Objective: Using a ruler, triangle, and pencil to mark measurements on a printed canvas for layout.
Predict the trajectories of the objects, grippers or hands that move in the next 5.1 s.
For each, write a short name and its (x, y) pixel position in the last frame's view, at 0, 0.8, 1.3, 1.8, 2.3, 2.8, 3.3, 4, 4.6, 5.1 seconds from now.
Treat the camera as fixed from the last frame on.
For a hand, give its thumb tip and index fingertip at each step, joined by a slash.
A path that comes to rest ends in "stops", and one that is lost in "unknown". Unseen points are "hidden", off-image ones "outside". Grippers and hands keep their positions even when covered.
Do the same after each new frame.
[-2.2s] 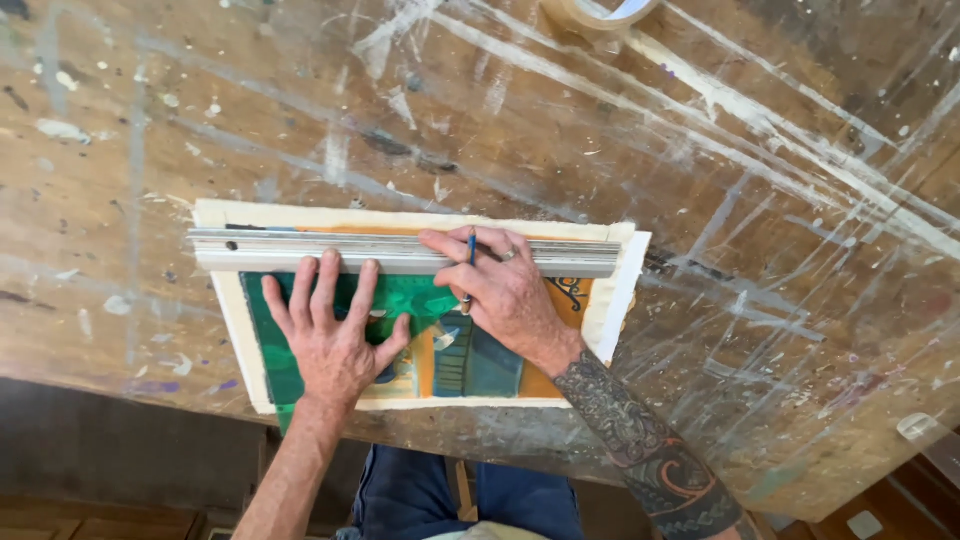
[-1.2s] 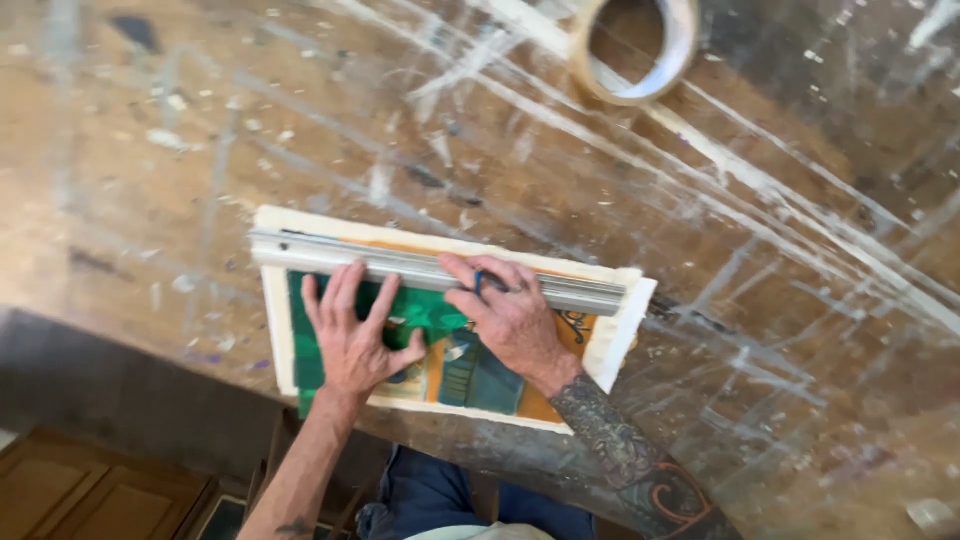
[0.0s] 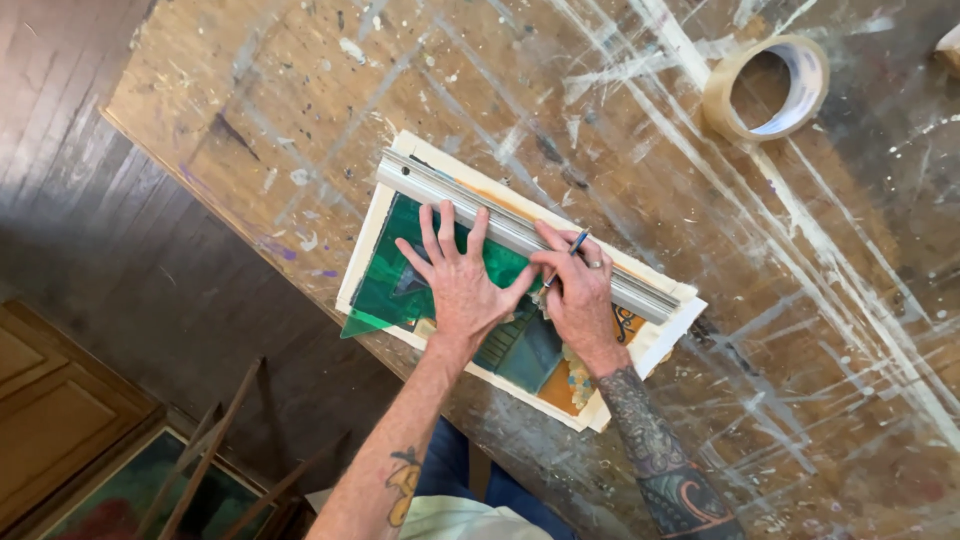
silver metal ruler: (522, 235) (509, 226) (493, 220) (493, 220) (493, 221) (487, 220) (483, 217) (483, 215) (500, 220) (509, 221)
green transparent triangle: (423, 270) (406, 263) (398, 258) (398, 257) (397, 257) (399, 258) (398, 258) (398, 255) (401, 253) (413, 250)
blue mechanical pencil: (566, 258) (491, 161) (449, 141) (446, 141) (435, 138) (423, 134) (414, 129) (424, 133) (443, 137) (476, 153)
right hand: (542, 263)/(530, 259) (479, 165)/(479, 138) (434, 142)/(435, 134) (432, 141)/(431, 134) (423, 135)/(422, 133) (410, 133)/(406, 130) (401, 128)/(397, 125) (408, 132)/(408, 130) (430, 135)/(432, 136) (457, 152)/(461, 152)

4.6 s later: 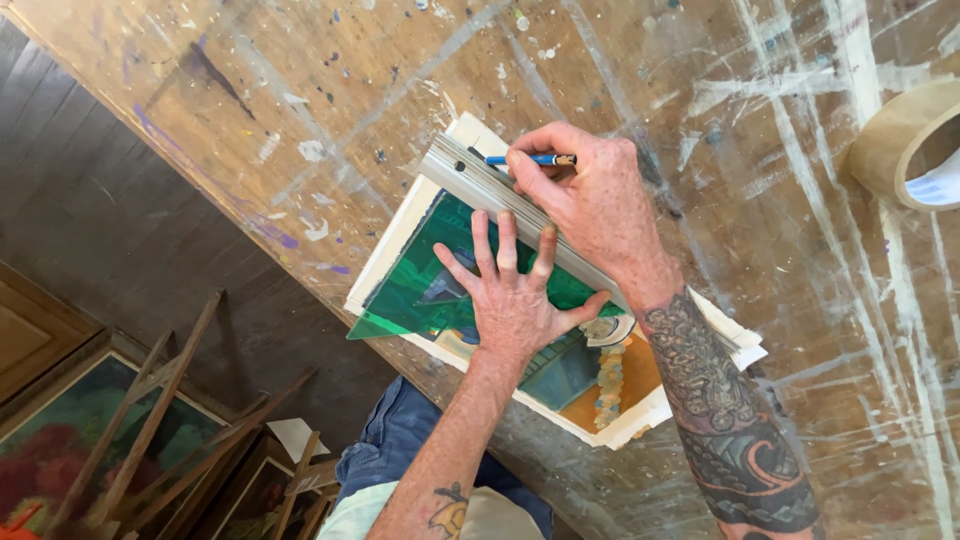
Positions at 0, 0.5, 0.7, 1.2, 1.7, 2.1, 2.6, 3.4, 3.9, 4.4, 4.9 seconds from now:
silver metal ruler: (564, 251) (573, 253) (573, 252) (573, 250) (564, 246) (564, 245) (562, 247) (569, 251) (590, 267) (627, 356) (938, 421)
green transparent triangle: (438, 274) (557, 302) (577, 311) (613, 327) (591, 328) (587, 324) (582, 324) (593, 333) (578, 322) (516, 312) (506, 301)
blue mechanical pencil: (531, 159) (570, 186) (590, 203) (656, 254) (721, 308) (762, 340) (789, 363) (834, 351) (700, 307) (745, 500) (872, 530)
left hand: (603, 294)/(557, 223) (606, 295)/(563, 225) (610, 297)/(566, 227) (614, 295)/(573, 230) (619, 296)/(575, 239) (616, 293)/(569, 236) (615, 294)/(569, 235) (614, 294)/(569, 237) (549, 293)/(532, 243) (476, 307)/(450, 266) (450, 296)/(429, 268)
right hand: (515, 155)/(513, 154) (548, 183)/(547, 179) (572, 199)/(572, 192) (637, 251)/(638, 248) (709, 304)/(703, 302) (749, 339)/(744, 332) (777, 361)/(772, 354) (812, 348)/(812, 327) (664, 335)/(682, 317) (697, 469)/(739, 459) (824, 488)/(874, 516)

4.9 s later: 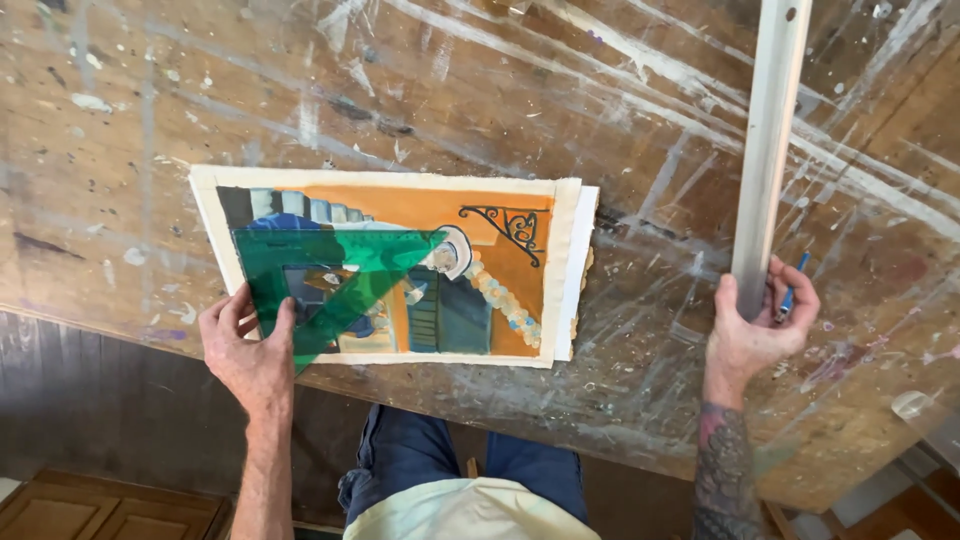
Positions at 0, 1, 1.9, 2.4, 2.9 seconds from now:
silver metal ruler: (770, 143) (759, 171) (730, 171) stops
green transparent triangle: (315, 276) (584, 358) hidden hidden hidden
blue mechanical pencil: (792, 287) (770, 372) (914, 312) (894, 301) (792, 357)
left hand: (284, 300)/(246, 286) (494, 322)/(455, 267) outside unknown
right hand: (733, 276)/(782, 272) (725, 358)/(745, 363) (880, 300)/(909, 302) (851, 288)/(889, 282) (775, 359)/(797, 339)

